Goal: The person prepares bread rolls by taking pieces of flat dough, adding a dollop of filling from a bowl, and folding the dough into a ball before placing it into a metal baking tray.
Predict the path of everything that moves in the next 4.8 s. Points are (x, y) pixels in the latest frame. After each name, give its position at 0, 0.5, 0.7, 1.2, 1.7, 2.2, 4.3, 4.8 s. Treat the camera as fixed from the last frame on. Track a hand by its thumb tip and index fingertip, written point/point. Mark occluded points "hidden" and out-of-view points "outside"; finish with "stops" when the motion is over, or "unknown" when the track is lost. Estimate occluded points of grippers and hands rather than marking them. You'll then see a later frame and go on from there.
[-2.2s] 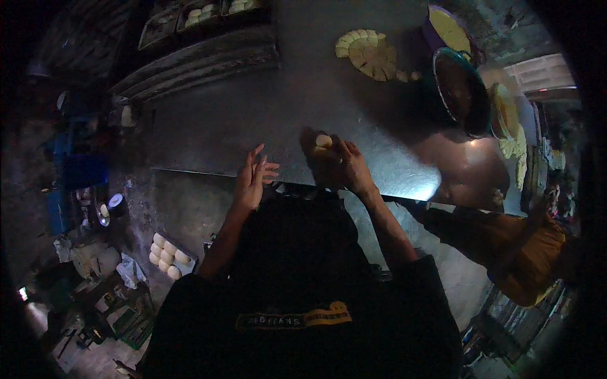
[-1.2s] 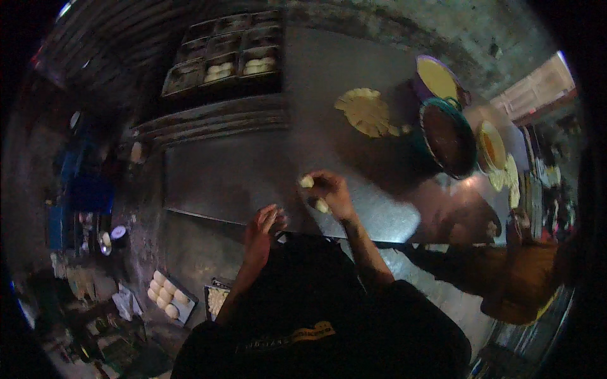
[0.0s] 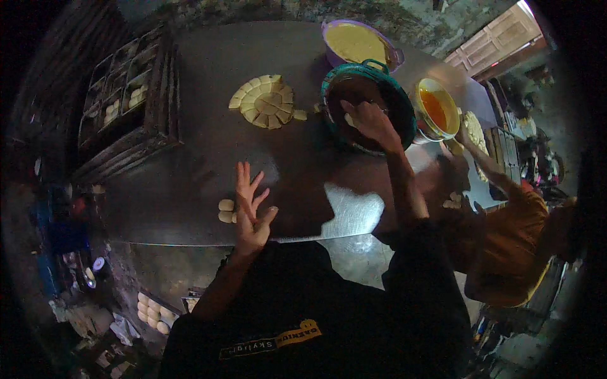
cluster of filled dough rolls: (228, 211) (228, 211) (228, 211) (228, 211) hidden hidden (210, 197) (93, 125)
dough piece: (350, 118) (345, 118) (338, 119) (223, 200) (219, 216) (247, 213) hidden hidden
left hand: (275, 205)/(240, 165) (238, 212)/(221, 186) (241, 211)/(247, 194) (214, 214)/(220, 205) (224, 212)/(228, 202) (245, 208)/(246, 202) (154, 248)/(154, 237) (143, 265)/(144, 252)
right hand: (346, 114)/(345, 105) (351, 119)/(349, 112) (331, 111)/(337, 108) (231, 209)/(227, 191) (239, 230)/(223, 218) (263, 210)/(255, 198) (199, 188)/(198, 188) (92, 117)/(86, 110)

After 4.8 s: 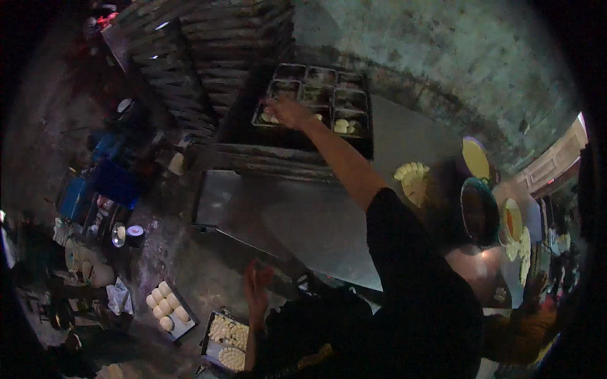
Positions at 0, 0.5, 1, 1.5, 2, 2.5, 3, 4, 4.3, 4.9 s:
dough piece: hidden hidden hidden (445, 247) (461, 276) (455, 157) (456, 158) (374, 242) (368, 254) (374, 267)
left hand: (254, 273)/(255, 261) (264, 254)/(266, 245) (361, 236)/(361, 228) (446, 252)/(448, 244) (465, 295)/(476, 268) (414, 258)/(387, 229) (367, 277)/(346, 260) (370, 254)/(371, 245) (362, 253)/(365, 245) (372, 264)/(374, 261)
right hand: (272, 109)/(269, 98) (417, 190)/(419, 182) (422, 201)/(426, 190) (445, 257)/(454, 245) (459, 275)/(456, 272) (460, 147)/(460, 148) (455, 149)/(455, 144) (380, 251)/(379, 236) (379, 268)/(377, 253) (383, 273)/(384, 259)

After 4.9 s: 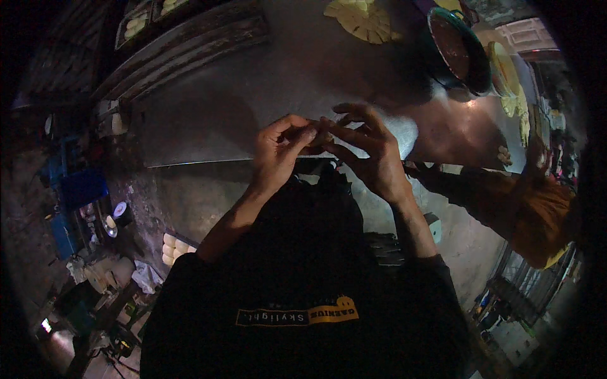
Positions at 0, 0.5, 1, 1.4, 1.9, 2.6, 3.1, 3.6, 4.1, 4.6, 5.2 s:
dough piece: (318, 135) (361, 140) (353, 132) (337, 119) stops
dough piece: (396, 36) (396, 36) (396, 36) (396, 36) (391, 44) (428, 126) (446, 143) (439, 60) (442, 60) (361, 100) (383, 123)
left hand: (314, 132)/(319, 126) (370, 146)/(369, 126) (342, 122)/(346, 116) (279, 104)/(269, 94) (304, 111)/(300, 99) (426, 148)/(430, 125) (449, 169)/(444, 106) (378, 115)/(346, 79) (394, 112)/(393, 96) (350, 116)/(350, 111) (375, 124)/(376, 118)
right hand: (338, 141)/(331, 120) (373, 148)/(369, 136) (373, 154)/(364, 137) (349, 122)/(344, 109) (387, 49)/(382, 37) (405, 141)/(410, 125) (439, 141)/(426, 142) (436, 53)/(430, 48) (442, 52)/(431, 53) (366, 112)/(361, 92) (389, 136)/(390, 126)

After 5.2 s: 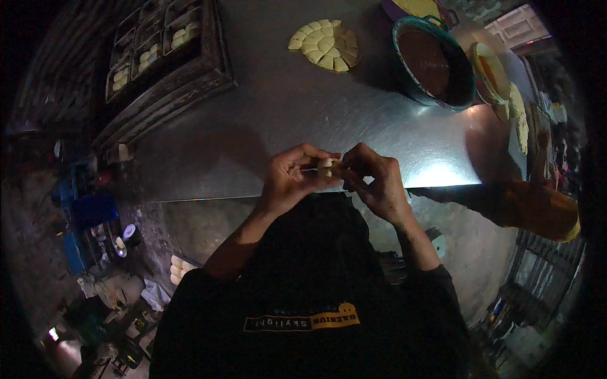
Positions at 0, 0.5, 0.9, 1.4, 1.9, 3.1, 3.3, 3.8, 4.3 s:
dough piece: (326, 168) (347, 153) (348, 164) (312, 172) (299, 153) (308, 146) stops
dough piece: hidden hidden hidden hidden hidden (330, 114) (340, 136) (402, 101) (459, 73)
left hand: (327, 166)/(329, 159) (333, 149)/(342, 149) (355, 174)/(349, 155) (301, 170)/(303, 163) (245, 160)/(252, 146) (290, 149)/(297, 141) (331, 140)/(332, 131) (432, 191)/(430, 159) (442, 147)/(387, 70)
right hand: (342, 175)/(343, 165) (354, 161)/(345, 142) (353, 167)/(348, 157) (331, 190)/(313, 178) (316, 155)/(303, 148) (336, 121)/(333, 108) (342, 149)/(341, 130) (401, 170)/(398, 163) (465, 91)/(459, 81)

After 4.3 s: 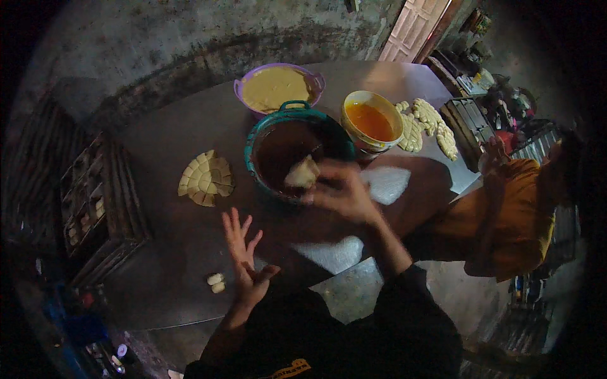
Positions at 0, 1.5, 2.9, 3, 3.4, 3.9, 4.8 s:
dough piece: (303, 173) (196, 297) (201, 294) (210, 289) (219, 297) (220, 300) (215, 289)
left hand: (283, 272)/(224, 216) (192, 290)/(195, 275) (209, 285)/(214, 280) (213, 282)/(221, 278) (242, 295)/(233, 279) (221, 292)/(216, 279) (168, 311)/(167, 299)
right hand: (313, 190)/(309, 180) (204, 265)/(207, 270) (222, 291)/(209, 283) (231, 286)/(217, 277) (238, 294)/(233, 287) (244, 308)/(231, 302) (222, 206)/(220, 197)

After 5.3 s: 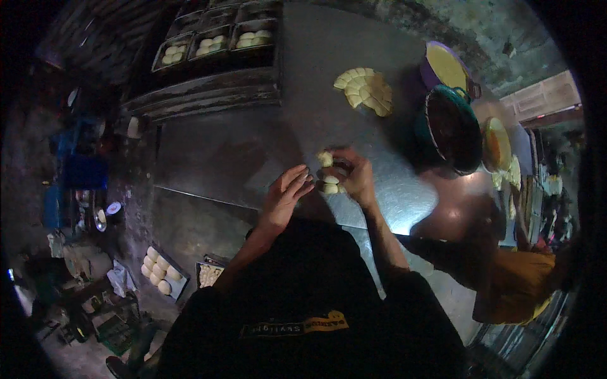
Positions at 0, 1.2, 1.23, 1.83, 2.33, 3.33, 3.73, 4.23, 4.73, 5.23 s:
dough piece: (325, 158) (437, 136) (435, 136) (435, 137) (334, 162) (358, 195) (370, 197) (355, 214) (343, 176) hidden
left hand: (300, 177)/(304, 167) (386, 198)/(361, 147) (381, 197)/(356, 148) (351, 189)/(345, 164) (320, 178)/(323, 169) (354, 196)/(354, 185) (363, 190)/(368, 186) (356, 207)/(357, 199) (321, 188)/(314, 168) (249, 192)/(253, 182)
right hand: (329, 165)/(330, 152) (435, 132)/(434, 119) (434, 133)/(431, 120) (433, 129)/(431, 125) (339, 172)/(342, 154) (373, 200)/(371, 188) (380, 206)/(379, 194) (369, 218)/(365, 204) (346, 180)/(343, 171) (337, 190)/(330, 179)

